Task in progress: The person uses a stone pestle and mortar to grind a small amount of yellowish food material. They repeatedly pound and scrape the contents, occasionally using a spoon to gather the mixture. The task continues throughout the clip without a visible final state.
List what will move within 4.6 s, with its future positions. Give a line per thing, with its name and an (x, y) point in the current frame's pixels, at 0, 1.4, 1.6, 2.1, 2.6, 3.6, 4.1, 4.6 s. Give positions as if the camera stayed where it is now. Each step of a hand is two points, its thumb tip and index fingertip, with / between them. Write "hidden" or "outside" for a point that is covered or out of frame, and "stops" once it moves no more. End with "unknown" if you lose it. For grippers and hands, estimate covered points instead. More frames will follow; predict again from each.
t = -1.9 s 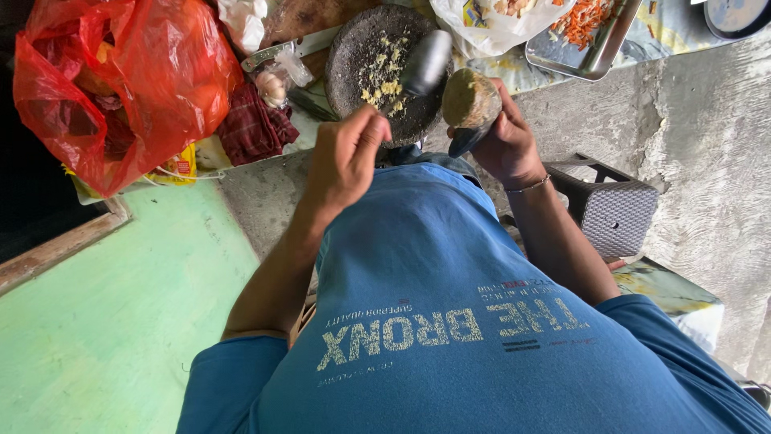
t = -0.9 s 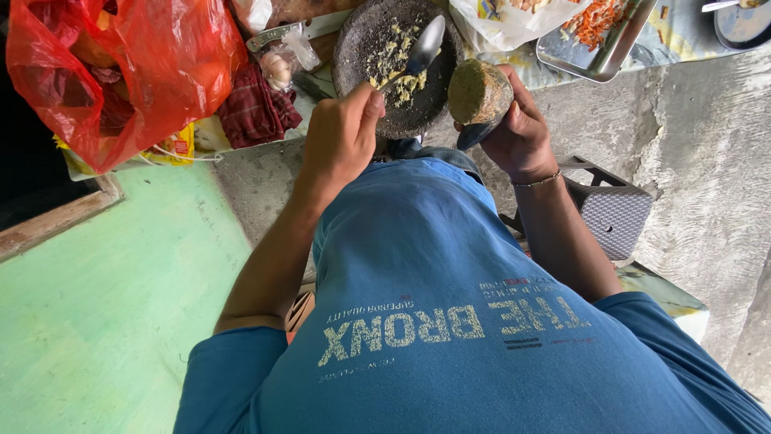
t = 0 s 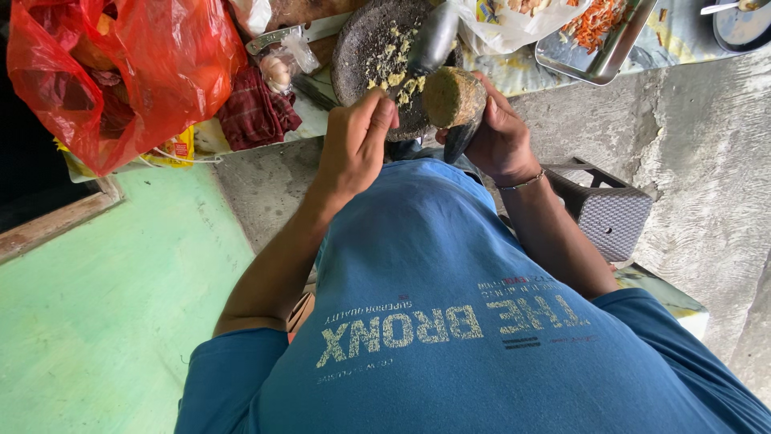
stone pestle: (459, 107) (467, 80) (468, 84) (466, 90) (475, 92) (464, 85) stops
metal spoon: (424, 55) (414, 43) (404, 47) (401, 65) (392, 62) (408, 79) stops
left hand: (387, 102)/(391, 126) (389, 89)/(388, 104) (372, 88)/(377, 114) (365, 92)/(352, 120) (355, 87)/(345, 109) (362, 102)/(352, 123) (358, 103)/(350, 124) (363, 105)/(357, 124)
right hand: (492, 103)/(456, 77) (501, 62)/(451, 77) (501, 63)/(452, 71) (497, 63)/(447, 76) (481, 77)/(447, 98) (501, 66)/(444, 90) (505, 66)/(449, 83) (502, 68)/(450, 84)

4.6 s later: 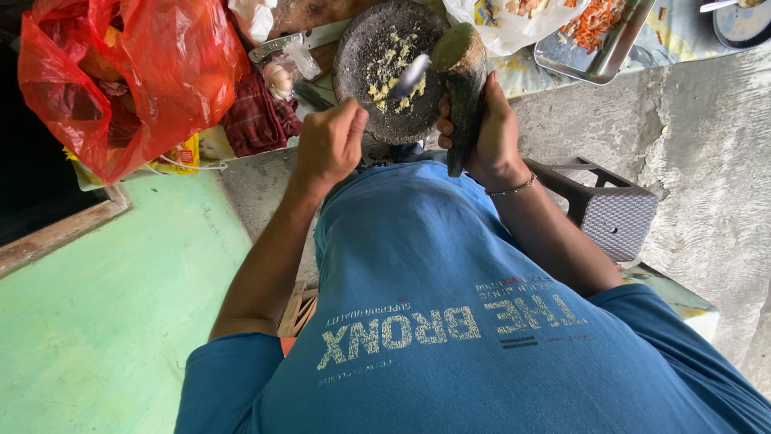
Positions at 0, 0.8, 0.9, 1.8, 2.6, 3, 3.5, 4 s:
stone pestle: (464, 84) (455, 84) (452, 87) (449, 89) (446, 94) (442, 97) (439, 111) (440, 111)
metal spoon: (404, 82) (389, 74) (382, 75) (392, 76) (393, 78) (371, 73) (358, 76) (349, 84)
left hand: (363, 110)/(358, 128) (359, 101)/(362, 122) (354, 106)/(358, 128) (358, 104)/(352, 126) (360, 109)/(358, 129) (351, 105)/(355, 122) (339, 107)/(333, 109) (336, 114)/(331, 112)
right hand: (500, 71)/(448, 88) (489, 74)/(452, 95) (485, 75)/(457, 93) (476, 79)/(453, 87) (470, 89)/(453, 89) (462, 91)/(448, 102) (453, 105)/(448, 120) (454, 104)/(451, 123)

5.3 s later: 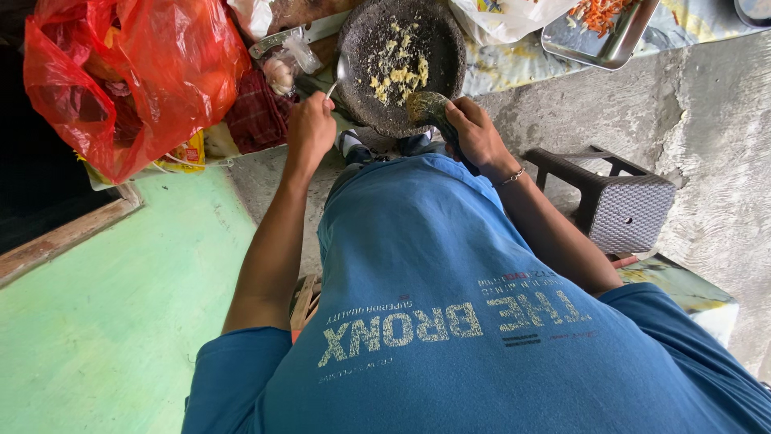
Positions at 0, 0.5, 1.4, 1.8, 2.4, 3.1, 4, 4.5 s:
stone pestle: (435, 110) (433, 111) (432, 111) (414, 111) (441, 83) (448, 95) (444, 102) (446, 103)
metal spoon: (337, 77) (340, 80) (354, 91) (372, 95) (353, 53) (348, 81) (345, 35) (341, 83)
left hand: (327, 99)/(331, 106) (326, 102)/(332, 107) (335, 112)/(342, 117) (349, 121)/(357, 124) (335, 88)/(335, 89) (326, 104)/(319, 105) (313, 51)/(310, 48) (303, 73)/(311, 79)
right hand: (448, 103)/(444, 119) (446, 103)/(444, 119) (446, 104)/(445, 122) (427, 103)/(431, 114) (454, 77)/(456, 94) (459, 89)/(459, 103) (457, 96)/(457, 111) (458, 96)/(458, 111)

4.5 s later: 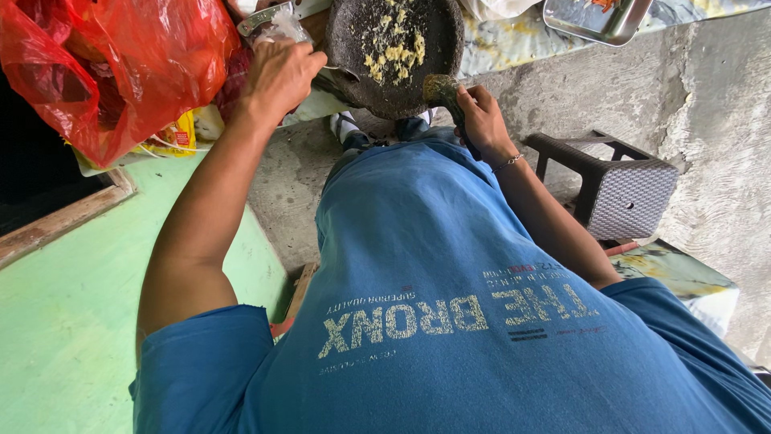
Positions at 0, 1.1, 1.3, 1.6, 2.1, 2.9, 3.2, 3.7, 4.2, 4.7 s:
metal spoon: (340, 72) (352, 56) (335, 36) (362, 64) (341, 47) (337, 42) (340, 45) (356, 47) (342, 61) (342, 52)
left hand: (300, 61)/(308, 67) (319, 77)/(322, 63) (315, 80)/(315, 49) (340, 97)/(344, 73) (330, 96)/(332, 62) (325, 98)/(325, 61) (329, 98)/(329, 65) (334, 98)/(337, 65) (341, 104)/(342, 74) (333, 92)/(332, 66)

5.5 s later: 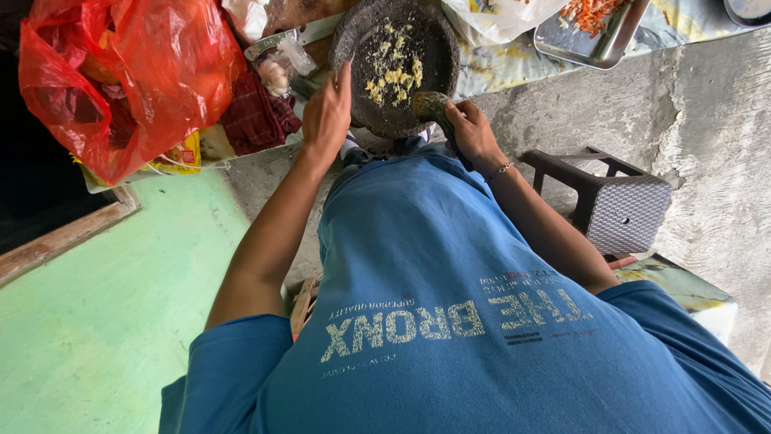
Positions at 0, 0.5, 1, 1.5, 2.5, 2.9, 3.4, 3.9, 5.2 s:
metal spoon: (359, 51) (344, 70) (341, 98) (353, 91) (348, 32) (337, 36) (348, 68) (371, 62) (362, 81)
left hand: (335, 90)/(339, 63) (321, 111)/(319, 94) (319, 123)/(316, 102) (342, 123)/(340, 113) (319, 56)/(322, 41) (308, 66)/(311, 57) (317, 87)/(319, 88) (334, 72)/(341, 67) (332, 98)/(336, 96)

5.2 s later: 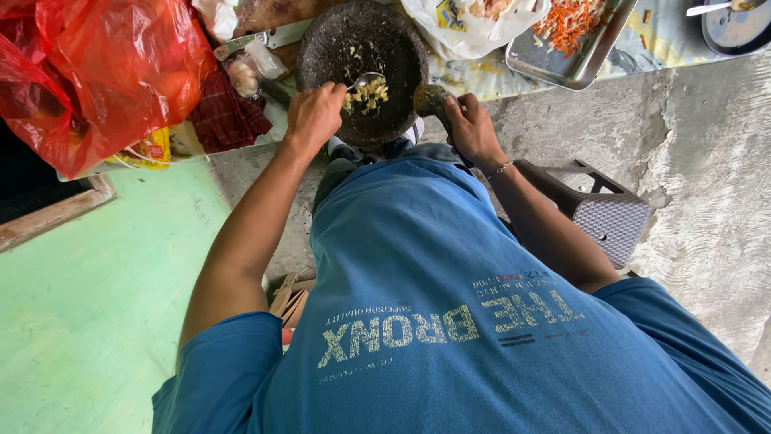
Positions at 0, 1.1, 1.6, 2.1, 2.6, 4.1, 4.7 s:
stone pestle: (436, 102) (398, 85) (401, 66) (396, 72) (398, 71) (414, 73) (423, 81)
metal spoon: (361, 81) (344, 81) (343, 81) (342, 83) (344, 81) (363, 105) (356, 99)
left hand: (330, 96)/(335, 95) (323, 105)/(325, 100) (326, 107)/(328, 99) (324, 107)/(326, 102) (325, 107)/(326, 100) (336, 122)/(341, 112) (326, 104)/(335, 101)
right hand: (448, 101)/(454, 112) (397, 101)/(417, 75) (405, 78)/(423, 63) (391, 80)/(408, 64) (395, 85)/(415, 66) (412, 73)/(430, 59) (426, 82)/(440, 83)

